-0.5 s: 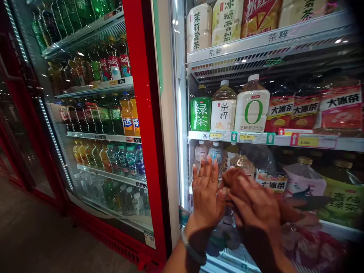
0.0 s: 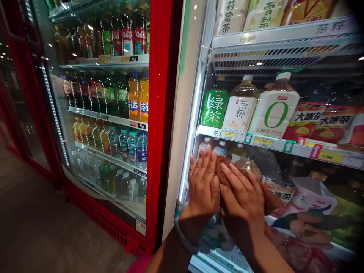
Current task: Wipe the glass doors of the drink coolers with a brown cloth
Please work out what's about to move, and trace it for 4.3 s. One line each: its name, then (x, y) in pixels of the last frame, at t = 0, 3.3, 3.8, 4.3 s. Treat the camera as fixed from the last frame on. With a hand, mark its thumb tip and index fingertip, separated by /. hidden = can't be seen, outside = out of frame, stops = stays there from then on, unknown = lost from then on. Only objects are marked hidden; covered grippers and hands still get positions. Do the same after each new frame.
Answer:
brown cloth: (236, 182) outside outside outside
left hand: (215, 177)/(213, 152) outside outside outside
right hand: (224, 184)/(218, 176) outside outside outside

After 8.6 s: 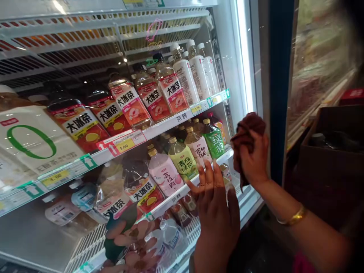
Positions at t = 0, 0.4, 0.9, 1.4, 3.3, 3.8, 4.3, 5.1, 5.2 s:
brown cloth: (247, 140) (231, 157) (247, 152) (242, 155) (215, 160) (200, 176) (179, 175) (165, 188) (151, 177)
left hand: (223, 188)/(216, 166) (225, 188)/(220, 167) (223, 187)/(220, 167) (226, 188)/(223, 165) (198, 213)/(182, 191) (181, 202)/(168, 181) (203, 230)/(184, 194) (174, 195)/(180, 176) (167, 191)/(169, 170)
right hand: (240, 147)/(243, 131) (230, 166)/(227, 152) (238, 167)/(239, 150) (234, 168)/(235, 149) (214, 175)/(210, 156) (200, 192)/(191, 184) (197, 212)/(190, 170) (187, 167)/(174, 154) (185, 166)/(171, 152)

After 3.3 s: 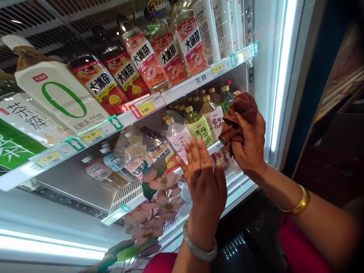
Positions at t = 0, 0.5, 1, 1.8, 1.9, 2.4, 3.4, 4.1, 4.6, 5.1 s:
brown cloth: (238, 120) (221, 137) (205, 128) (190, 141) (177, 131) (169, 134) (155, 150) (62, 161) (31, 174) outside
left hand: (220, 166)/(207, 144) (203, 157)/(193, 135) (227, 177)/(209, 146) (198, 150)/(205, 129) (192, 146)/(196, 122) (185, 155)/(176, 121) (190, 169)/(157, 142) (108, 177)/(53, 148) (65, 191)/(1, 160) unknown
right hand: (235, 137)/(234, 115) (219, 152)/(212, 143) (226, 156)/(220, 118) (210, 125)/(199, 109) (208, 124)/(196, 106) (198, 124)/(188, 99) (161, 141)/(139, 110) (116, 143)/(47, 113) (79, 157)/outside (28, 183)/outside

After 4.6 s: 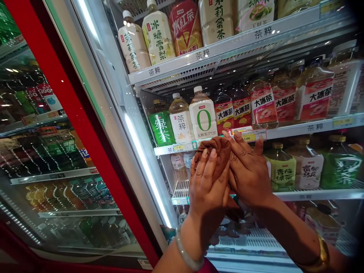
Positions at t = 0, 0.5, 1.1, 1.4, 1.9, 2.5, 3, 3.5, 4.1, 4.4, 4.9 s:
brown cloth: (215, 161) (162, 163) (180, 161) (159, 156) (153, 149) (175, 157) (193, 149) (204, 148) (204, 113) (249, 116) (252, 91)
left hand: (217, 175)/(222, 154) (174, 174)/(160, 155) (186, 178)/(176, 157) (176, 170)/(167, 150) (165, 161)/(158, 139) (183, 169)/(183, 149) (199, 158)/(202, 138) (204, 154)/(211, 131) (217, 131)/(223, 94) (249, 128)/(276, 90) (260, 115)/(292, 64)
right hand: (227, 160)/(223, 140) (199, 161)/(194, 142) (199, 164)/(193, 145) (200, 165)/(192, 146) (200, 165)/(193, 147) (201, 165)/(194, 149) (205, 143)/(195, 123) (213, 136)/(203, 118) (246, 124)/(241, 97) (264, 118)/(275, 82) (284, 116)/(309, 75)

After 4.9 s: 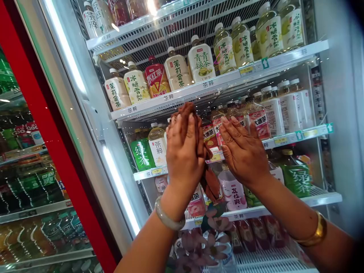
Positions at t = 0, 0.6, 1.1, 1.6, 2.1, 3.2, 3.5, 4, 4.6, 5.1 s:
brown cloth: (191, 133) (207, 132) (229, 132) (246, 136) (262, 137) (292, 112) (292, 122) (309, 126) (327, 97) (337, 101)
left hand: (204, 147)/(205, 120) (220, 144)/(212, 117) (231, 161)/(217, 117) (226, 138)/(223, 112) (237, 136)/(235, 110) (265, 121)/(253, 100) (267, 120)/(257, 99) (281, 118)/(269, 95) (308, 117)/(297, 92) (311, 118)/(298, 93)
right hand: (222, 146)/(219, 124) (235, 146)/(236, 119) (227, 152)/(221, 131) (237, 144)/(230, 129) (251, 140)/(246, 134) (279, 115)/(276, 110) (278, 127)/(277, 121) (294, 126)/(290, 120) (312, 98)/(310, 92) (322, 101)/(319, 95)

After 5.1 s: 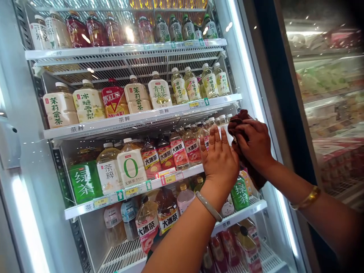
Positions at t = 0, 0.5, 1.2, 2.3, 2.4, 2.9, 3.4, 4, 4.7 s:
brown cloth: (242, 136) (248, 133) (247, 134) (231, 110) (219, 110) (206, 120) (195, 120) (182, 124) (158, 115)
left hand: (230, 147)/(222, 129) (234, 144)/(227, 126) (237, 134)/(231, 117) (212, 117)/(212, 99) (208, 117)/(208, 99) (190, 121)/(190, 101) (178, 121)/(176, 102) (157, 125)/(153, 104) (146, 129)/(142, 109)
right hand: (236, 136)/(234, 132) (239, 130)/(239, 127) (241, 129)/(239, 125) (223, 102)/(222, 99) (215, 105)/(215, 100) (200, 119)/(198, 114) (188, 122)/(185, 115) (174, 124)/(172, 119) (151, 117)/(148, 111)

